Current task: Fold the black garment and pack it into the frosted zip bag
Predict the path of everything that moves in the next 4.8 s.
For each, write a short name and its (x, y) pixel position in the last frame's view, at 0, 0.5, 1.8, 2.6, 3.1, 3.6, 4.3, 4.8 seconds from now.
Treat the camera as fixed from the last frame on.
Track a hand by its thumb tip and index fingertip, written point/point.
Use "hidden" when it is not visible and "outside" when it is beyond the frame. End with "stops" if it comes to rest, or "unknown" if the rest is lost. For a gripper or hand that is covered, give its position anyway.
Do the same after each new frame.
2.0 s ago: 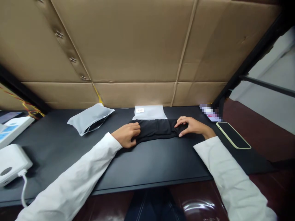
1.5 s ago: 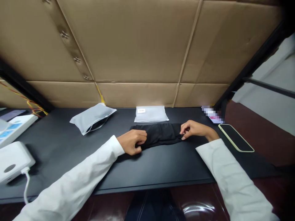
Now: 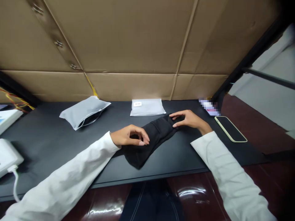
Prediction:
black garment: (153, 136) (152, 135) (154, 135) (159, 140) (166, 147) (162, 155) (160, 161) (160, 160)
left hand: (144, 146)/(149, 143) (145, 155)/(149, 147) (146, 156)/(151, 146) (141, 139)/(152, 134) (151, 159)/(162, 157) (151, 164)/(166, 152) (151, 160)/(162, 151) (153, 161)/(161, 153)
right hand: (175, 127)/(170, 117) (168, 128)/(171, 126) (171, 127)/(174, 126) (175, 119)/(169, 120) (172, 118)/(167, 116) (168, 124)/(171, 121) (162, 145)/(161, 140) (161, 128)/(156, 128)

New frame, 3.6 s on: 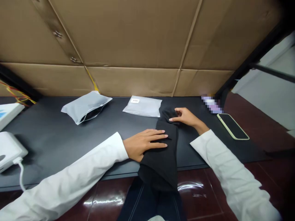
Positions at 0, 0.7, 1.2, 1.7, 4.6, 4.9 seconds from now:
black garment: (164, 150) (162, 157) (162, 155) (157, 136) (154, 140) (154, 140)
frosted zip bag with white label: (143, 106) (143, 106) (143, 106) (143, 106) (138, 108) (140, 110)
left hand: (152, 159)/(168, 148) (152, 155)/(164, 147) (154, 157)/(163, 149) (153, 124)/(152, 125) (127, 113)/(131, 114) (130, 113)/(139, 109)
right hand: (170, 120)/(173, 117) (164, 141)/(163, 136) (163, 124)/(158, 124) (164, 123)/(157, 122) unknown

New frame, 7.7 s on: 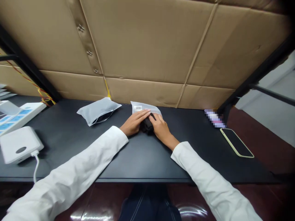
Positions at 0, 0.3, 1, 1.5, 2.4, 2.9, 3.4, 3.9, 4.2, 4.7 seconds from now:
left hand: (140, 122)/(152, 114) (148, 126)/(160, 118) (146, 123)/(150, 120) (145, 124)/(149, 123) (143, 127)/(142, 126) (146, 128)/(143, 129) (147, 125)/(149, 125) (135, 113)/(137, 114) (134, 113)/(134, 114) (135, 117)/(138, 115)
right hand: (154, 121)/(148, 114) (152, 122)/(154, 117) (158, 119)/(161, 119) (154, 124)/(155, 122) (154, 124)/(153, 125) (149, 129)/(151, 129) (150, 122)/(148, 124) (160, 112)/(160, 115) (166, 114)/(168, 114) (168, 116)/(164, 114)

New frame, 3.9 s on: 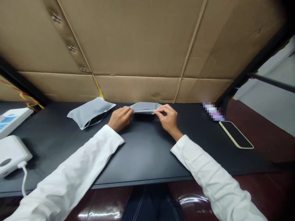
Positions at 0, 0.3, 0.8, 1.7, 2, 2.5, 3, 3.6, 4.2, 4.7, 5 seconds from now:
frosted zip bag with white label: (146, 108) (147, 107) (147, 107) (146, 107) (146, 108) (147, 110) (147, 109) (145, 109) (144, 114) stops
left hand: (130, 112)/(133, 113) (129, 112)/(129, 113) (131, 116)/(133, 114) (131, 115)/(129, 111) (131, 114)/(133, 114) (133, 115)/(132, 116) (133, 113)/(132, 115) (133, 117)/(131, 117) (139, 123)/(143, 123) (141, 123)/(139, 125) (141, 122)/(140, 123)
right hand: (156, 110)/(156, 112) (163, 111)/(165, 111) (165, 112)/(161, 111) (162, 113)/(160, 112) (160, 114)/(160, 114) (158, 114)/(162, 115) (159, 112)/(162, 114) (158, 116)/(160, 115) (155, 121)/(156, 119) stops

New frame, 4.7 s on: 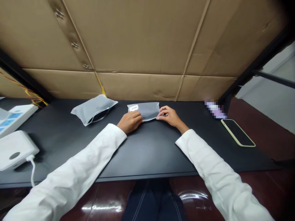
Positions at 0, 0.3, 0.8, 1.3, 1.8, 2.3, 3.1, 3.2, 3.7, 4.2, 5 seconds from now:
black garment: hidden hidden hidden hidden hidden hidden hidden hidden (152, 114) (151, 116) (146, 117)
frosted zip bag with white label: (145, 111) (145, 111) (148, 109) (152, 108) (153, 108) (151, 108) (152, 106) (152, 106) (151, 109) (150, 111) (145, 112)
left hand: (143, 120)/(141, 122) (143, 119)/(142, 120) (141, 117)/(137, 117) (141, 120)/(142, 121) (146, 125)/(145, 128) (139, 118)/(141, 119) (138, 114)/(139, 115) (138, 114)/(139, 115) (142, 116)/(140, 117) (142, 116)/(141, 116) (139, 114)/(138, 116)
right hand: (156, 118)/(157, 116) (156, 118)/(158, 117) (158, 114)/(160, 115) (157, 117)/(153, 117) (148, 125)/(149, 126) (166, 110)/(166, 113) (171, 109)/(169, 109) (171, 109)/(169, 110) (168, 111)/(166, 113) (166, 112)/(164, 112) (157, 118)/(153, 116)

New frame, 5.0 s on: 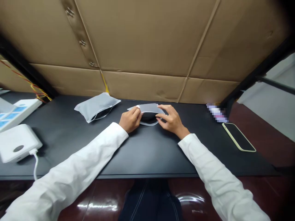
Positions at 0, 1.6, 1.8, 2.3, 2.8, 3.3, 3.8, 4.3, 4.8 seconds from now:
black garment: (148, 117) (161, 110) (147, 124) (148, 133) (153, 122) (153, 122) (153, 123) (151, 124) (150, 138)
frosted zip bag with white label: (147, 112) (140, 108) (144, 105) stops
left hand: (142, 113)/(140, 115) (141, 118)/(143, 114) (136, 114)/(140, 108) (144, 148)/(143, 132) (136, 129)/(135, 123) (132, 131)/(137, 127) (132, 130)/(136, 128) (130, 133)/(132, 130) (132, 112)/(129, 111)
right hand: (159, 119)/(155, 116) (181, 100)/(178, 99) (168, 110)/(163, 103) (159, 125)/(155, 114) (177, 119)/(172, 116) (175, 127)/(173, 123) (174, 127)/(173, 124) (174, 126)/(172, 123) (173, 120)/(173, 120)

